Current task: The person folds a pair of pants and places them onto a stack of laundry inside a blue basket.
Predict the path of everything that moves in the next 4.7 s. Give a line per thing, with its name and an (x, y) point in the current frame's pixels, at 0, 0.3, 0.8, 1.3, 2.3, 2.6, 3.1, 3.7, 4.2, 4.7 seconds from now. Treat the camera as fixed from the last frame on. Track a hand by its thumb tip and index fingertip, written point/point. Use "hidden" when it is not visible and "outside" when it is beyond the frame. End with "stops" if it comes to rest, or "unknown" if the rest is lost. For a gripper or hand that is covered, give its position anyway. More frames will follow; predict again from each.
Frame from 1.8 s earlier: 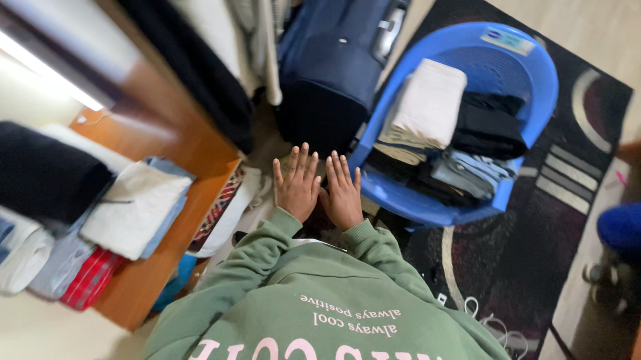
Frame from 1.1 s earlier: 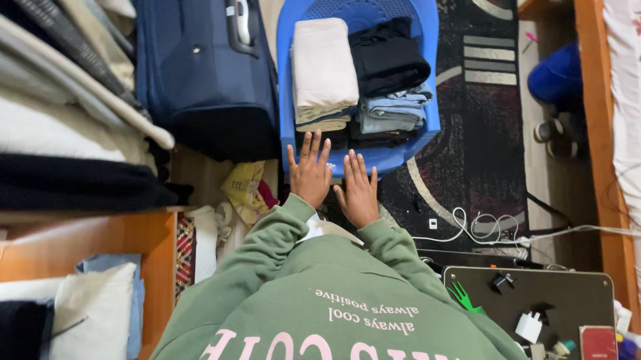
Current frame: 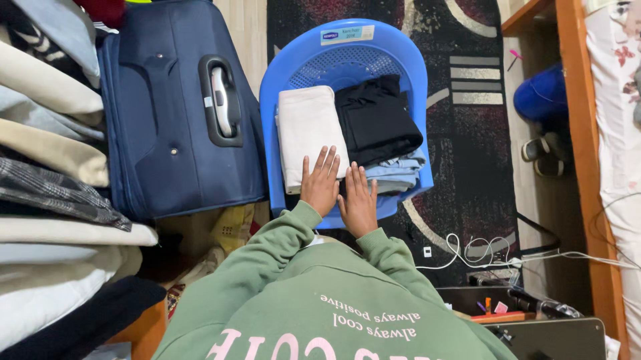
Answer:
cream pants: (311, 134) (311, 134) (311, 134) (311, 134) (308, 124) (315, 133) (331, 129) (324, 151) (296, 156) (294, 159)
left hand: (338, 184)/(338, 156) (336, 179)/(336, 151) (339, 166)/(342, 144) (329, 183)/(330, 146) (308, 156)/(303, 143) (322, 163)/(317, 146) (332, 167)/(325, 145) (305, 155)/(302, 146) (291, 166)/(270, 169) (285, 173)/(266, 162)
right hand: (339, 197)/(349, 168) (339, 190)/(350, 162) (346, 167)/(354, 137) (334, 156)/(337, 132) (325, 136)/(328, 132) (322, 145)/(317, 142) (339, 141)/(336, 129) (309, 167)/(310, 143) (314, 159)/(323, 146) (318, 158)/(323, 150)

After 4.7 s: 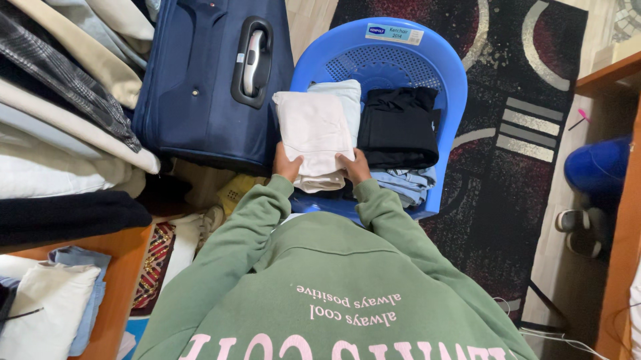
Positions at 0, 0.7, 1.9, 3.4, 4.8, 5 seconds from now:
cream pants: (314, 136) (367, 112) (355, 126) (345, 128) (300, 116) (293, 114)
left hand: (302, 157)/(288, 142) (346, 140)/(337, 120) (343, 149)/(329, 133) (304, 150)/(315, 124) (259, 130)/(255, 101) (246, 125)/(239, 98)
right hand: (338, 154)/(346, 149) (386, 138)/(402, 129) (353, 149)/(366, 141) (335, 133)/(322, 142) (275, 109)/(274, 94) (260, 104)/(264, 91)

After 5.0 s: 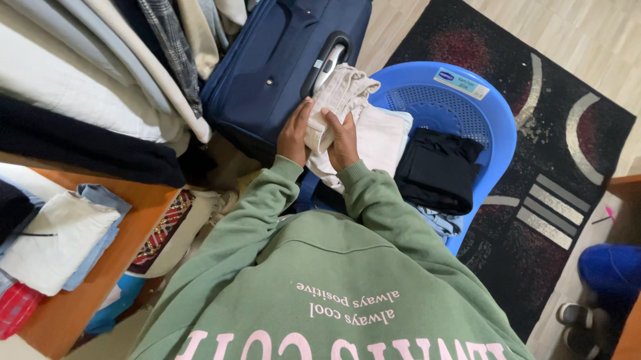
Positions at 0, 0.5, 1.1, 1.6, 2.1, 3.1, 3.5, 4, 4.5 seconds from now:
cream pants: (353, 126) (322, 120) (311, 114) (309, 113) (305, 113) (301, 115) (305, 116) (314, 124) (324, 126)
left hand: (306, 125)/(309, 99) (281, 117)/(273, 99) (275, 124)/(281, 100) (301, 134)/(299, 109) (336, 163)/(334, 148) (341, 160)/(333, 155) (369, 158)/(361, 147) (371, 174)/(369, 159) (376, 174)/(368, 178)
right hand: (326, 110)/(330, 100) (287, 109)/(286, 94) (283, 138)/(277, 117) (323, 164)/(338, 137) (330, 175)/(334, 154) (339, 183)/(348, 157) (356, 174)/(369, 153) (389, 175)/(397, 168) (402, 184)/(421, 173)

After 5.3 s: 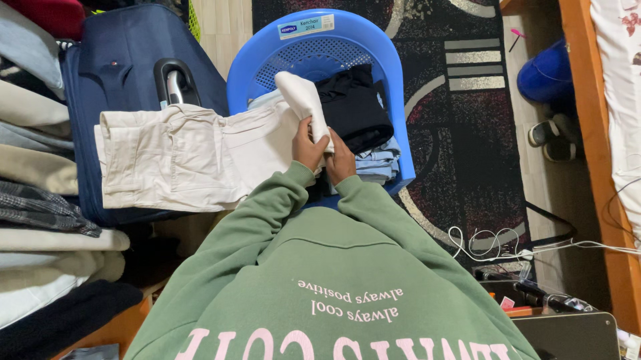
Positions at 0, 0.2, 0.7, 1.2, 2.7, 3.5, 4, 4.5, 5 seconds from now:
cream pants: (220, 152) (226, 152) (245, 149) (246, 151) (235, 144) (216, 147) (183, 155) stops
left hand: (327, 135)/(314, 116) (340, 139)/(332, 122) (330, 167)/(327, 143) (320, 174)/(322, 149) (207, 188)/(205, 170) (166, 172)/(168, 158) (109, 174)/(106, 167) (117, 196)/(118, 174) (158, 214)/(140, 178)
right hand: (331, 154)/(331, 128) (339, 143)/(342, 133) (377, 138)/(376, 135) (349, 149)/(378, 127) (215, 208)/(200, 164) (207, 171)/(187, 158) (163, 179)/(135, 165) (170, 222)/(145, 192) (199, 187)/(194, 157)

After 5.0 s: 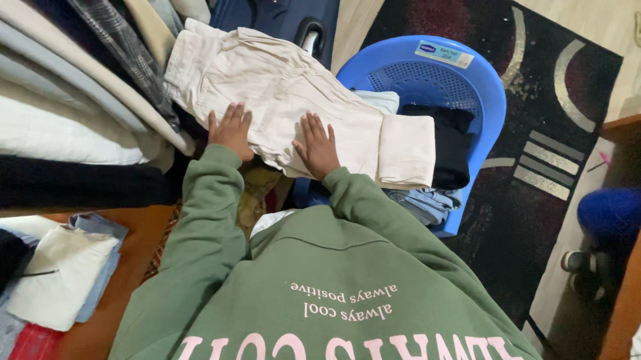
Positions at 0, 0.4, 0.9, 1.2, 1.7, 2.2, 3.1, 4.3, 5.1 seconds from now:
cream pants: (298, 112) (292, 109) (290, 113) (290, 112) (303, 117) (312, 123) (310, 126) (303, 129) (302, 127)
left hand: (246, 148)/(250, 110) (316, 168)/(322, 142) (338, 191)/(359, 163) (348, 193)/(361, 163) (396, 191)/(410, 158) (403, 193)/(428, 171) (372, 181)/(390, 167) (382, 168)/(382, 149) (382, 158)/(382, 133)
right hand: (295, 144)/(304, 118) (359, 163)/(365, 140) (379, 174)/(373, 153) (387, 170)/(384, 151) (441, 157)/(448, 149) (466, 177)/(483, 182) (394, 177)/(407, 159) (385, 180)/(398, 160) (388, 178)/(400, 159)

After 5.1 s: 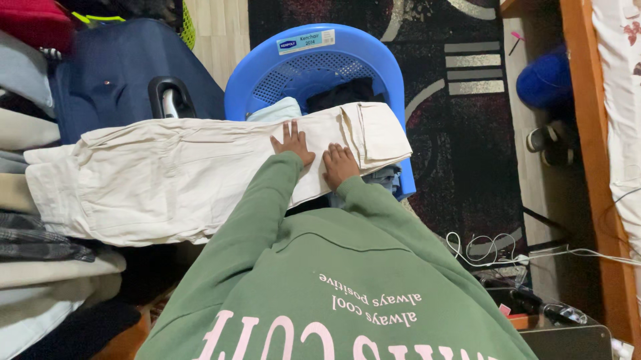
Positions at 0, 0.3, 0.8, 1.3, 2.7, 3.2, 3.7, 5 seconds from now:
left hand: (312, 156)/(300, 132) (300, 156)/(276, 137) (294, 178)/(280, 160) (293, 214)/(282, 178) (206, 234)/(198, 203) (200, 220)/(198, 203) (180, 210)/(178, 197) (168, 197)/(157, 172)
right hand: (325, 174)/(327, 151) (324, 176)/(326, 152) (322, 173)/(324, 150) (316, 179)/(316, 152) (222, 246)/(197, 203) (220, 224)/(196, 196) (206, 234)/(188, 197) (202, 237)/(174, 200)

